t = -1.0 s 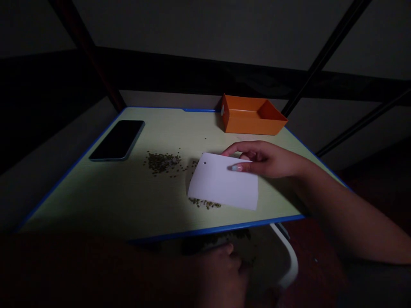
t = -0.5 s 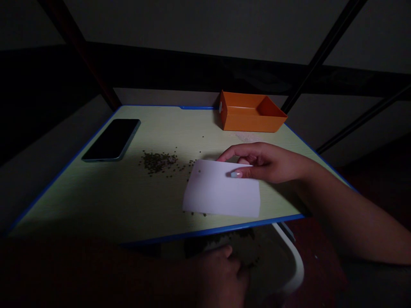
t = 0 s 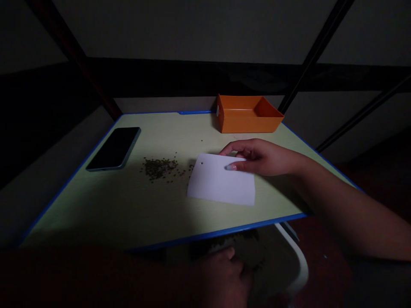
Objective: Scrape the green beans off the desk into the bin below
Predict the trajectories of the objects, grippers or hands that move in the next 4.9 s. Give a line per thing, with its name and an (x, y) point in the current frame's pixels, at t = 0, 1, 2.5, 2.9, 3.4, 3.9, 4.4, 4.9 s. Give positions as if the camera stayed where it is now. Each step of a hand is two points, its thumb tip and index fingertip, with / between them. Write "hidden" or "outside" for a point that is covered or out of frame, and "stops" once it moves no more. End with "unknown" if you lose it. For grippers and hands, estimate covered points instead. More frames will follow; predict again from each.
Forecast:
white plastic scraper: (222, 180) (226, 174) (235, 174) (236, 177) (247, 174) (254, 177) stops
scattered green beans: (191, 169) (192, 182) (199, 183) (200, 185) (202, 184) stops
left hand: (252, 301)/(241, 285) (238, 289)/(231, 280) (247, 294)/(239, 279) (253, 299)/(240, 280) (259, 299)/(243, 283) outside/(263, 284) (257, 297)/(255, 283) (256, 297)/(252, 285)
right hand: (228, 172)/(220, 164) (228, 158)/(221, 159) (238, 160)/(241, 157) (238, 162)/(241, 158) (248, 160)/(250, 157) (250, 161)/(256, 160) (248, 161)/(251, 159) (251, 161)/(256, 159)

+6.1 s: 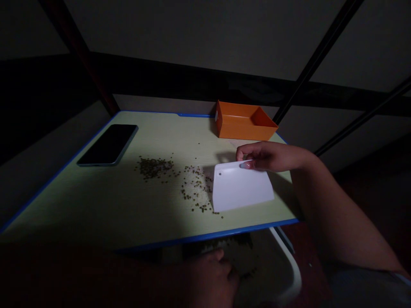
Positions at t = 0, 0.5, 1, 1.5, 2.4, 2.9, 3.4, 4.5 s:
white plastic scraper: (242, 186) (240, 185) (239, 180) (241, 188) (241, 182) (238, 187) (234, 185) (230, 184)
right hand: (242, 169)/(247, 169) (241, 169)/(244, 169) (240, 164)/(243, 165) (241, 170)/(245, 171) (243, 167)/(245, 165) (237, 172)/(241, 170) (235, 169)/(238, 168) (232, 169)/(235, 169)

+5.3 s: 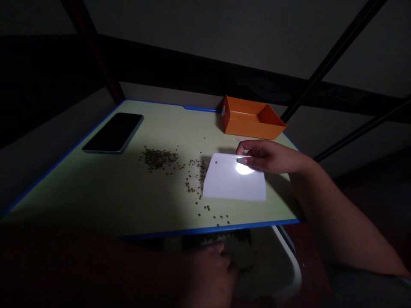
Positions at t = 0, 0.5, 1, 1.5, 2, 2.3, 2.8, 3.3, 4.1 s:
white plastic scraper: (235, 178) (235, 177) (229, 179) (226, 182) (225, 196) (226, 200) (223, 200) (223, 200) (249, 159)
scattered green beans: (196, 181) (196, 180) (195, 182) (193, 189) (208, 222) (210, 226) (209, 227) (211, 231) (203, 177)
right hand: (237, 162)/(243, 164) (237, 162)/(242, 163) (233, 164)/(238, 165) (229, 167)/(233, 167) (228, 182)/(230, 178) (229, 186)/(231, 180) (227, 185)/(228, 180) (227, 185)/(229, 182) (258, 147)/(260, 144)

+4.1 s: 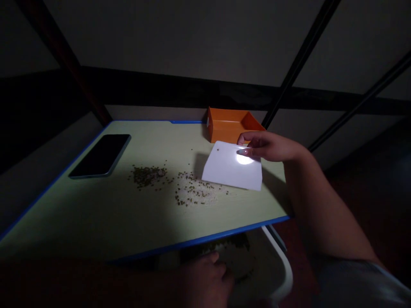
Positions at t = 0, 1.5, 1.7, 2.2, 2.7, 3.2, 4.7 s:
white plastic scraper: (234, 166) (217, 175) (220, 180) (220, 187) (221, 182) (221, 185) (220, 197)
scattered green beans: (193, 189) (187, 190) (185, 190) (185, 193) (187, 196) (186, 192) (183, 191)
left hand: (229, 296)/(223, 286) (226, 292)/(221, 286) (226, 295)/(222, 287) (226, 298)/(221, 290) (229, 297)/(224, 289) (229, 300)/(223, 290) (238, 306)/(227, 299)
right hand: (239, 155)/(242, 151) (221, 161)/(224, 161) (222, 166)/(225, 165) (223, 173)/(225, 170) (224, 170)/(227, 167) (225, 172)/(227, 169) (223, 185)/(225, 180)

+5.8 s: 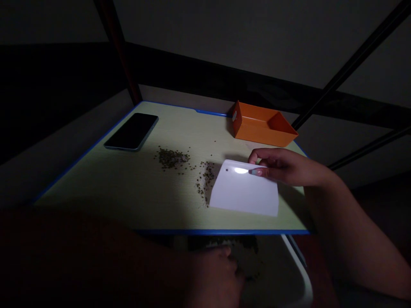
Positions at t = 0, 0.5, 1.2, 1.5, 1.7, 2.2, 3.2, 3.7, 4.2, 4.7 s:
white plastic scraper: (245, 188) (240, 190) (242, 192) (236, 192) (239, 199) (241, 200) (253, 196) (284, 205) (272, 203) (285, 216)
left hand: (239, 304)/(218, 304) (238, 300)/(221, 302) (235, 307)/(225, 299) (236, 302)/(222, 300) (237, 303)/(226, 296) (238, 303)/(226, 296) unknown
right hand: (251, 174)/(254, 175) (246, 175)/(249, 176) (247, 176)/(250, 178) (242, 178)/(245, 178) (243, 181)/(244, 182) (246, 181)/(244, 182) (294, 227)/(276, 213) (308, 200)/(303, 191) (295, 193)/(286, 186) (307, 206)/(300, 198)

